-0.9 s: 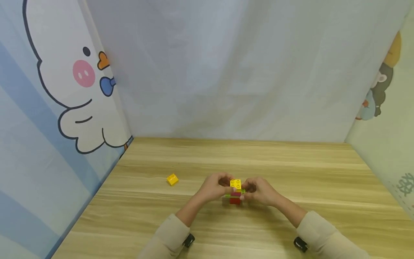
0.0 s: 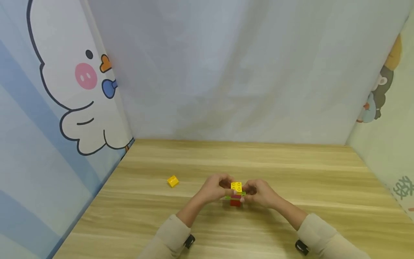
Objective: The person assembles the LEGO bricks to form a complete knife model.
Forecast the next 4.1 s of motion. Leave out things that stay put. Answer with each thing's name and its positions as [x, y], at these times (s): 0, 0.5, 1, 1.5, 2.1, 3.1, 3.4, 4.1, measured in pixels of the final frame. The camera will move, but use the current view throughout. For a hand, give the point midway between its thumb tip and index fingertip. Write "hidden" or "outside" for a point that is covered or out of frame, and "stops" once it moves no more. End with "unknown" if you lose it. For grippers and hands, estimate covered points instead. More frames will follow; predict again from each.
left hand: [232, 184] [231, 184] [230, 185] [228, 184] [221, 179] stops

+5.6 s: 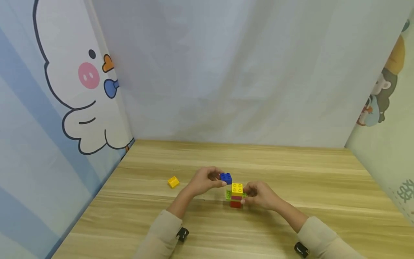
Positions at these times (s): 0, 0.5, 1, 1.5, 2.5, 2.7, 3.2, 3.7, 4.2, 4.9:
blue square brick: [226, 178] [226, 180] [229, 179] [232, 182] [236, 186] stops
left hand: [222, 176] [222, 177] [224, 175] [227, 177] [232, 181] stops

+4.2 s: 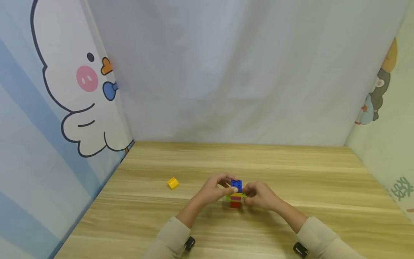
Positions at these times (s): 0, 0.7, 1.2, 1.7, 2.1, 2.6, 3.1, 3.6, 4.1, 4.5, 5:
left hand: [233, 182] [232, 180] [223, 182] [213, 182] [204, 182] [195, 181] [185, 180] [177, 179] [171, 177] stops

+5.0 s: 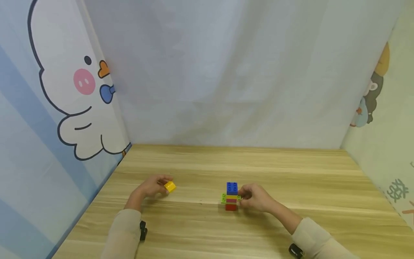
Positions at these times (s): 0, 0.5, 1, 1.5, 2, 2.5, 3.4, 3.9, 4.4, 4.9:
yellow sloped brick: [170, 186] [171, 187] [172, 187] [173, 189] [176, 188] [181, 186] [194, 184] [201, 182] [208, 183] [215, 182]
left hand: [170, 182] [170, 184] [171, 185] [172, 186] [174, 185] [180, 182] [192, 180] [198, 178] [205, 179] [212, 179]

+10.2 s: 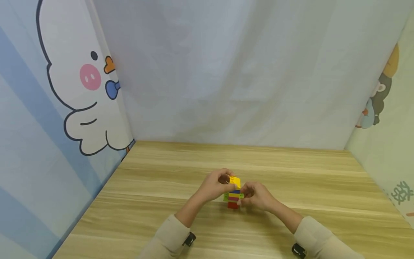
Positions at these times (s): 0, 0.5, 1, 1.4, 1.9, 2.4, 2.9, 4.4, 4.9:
blue square brick: [235, 191] [235, 191] [235, 191] [235, 189] [235, 186] [235, 182] [234, 175] [232, 171] [231, 172]
yellow sloped brick: [235, 183] [235, 183] [235, 183] [235, 180] [235, 177] [234, 174] [233, 168] stops
multicolored brick stack with green crossguard: [234, 199] [233, 199] [233, 199] [233, 198] [233, 196] [234, 194] [234, 190] [232, 185] [232, 186]
left hand: [232, 179] [232, 179] [230, 179] [230, 176] [230, 173] [229, 172] [228, 168] [226, 167] [224, 169]
right hand: [235, 194] [235, 194] [235, 194] [236, 193] [235, 191] [235, 187] [234, 180] [232, 179] [230, 179]

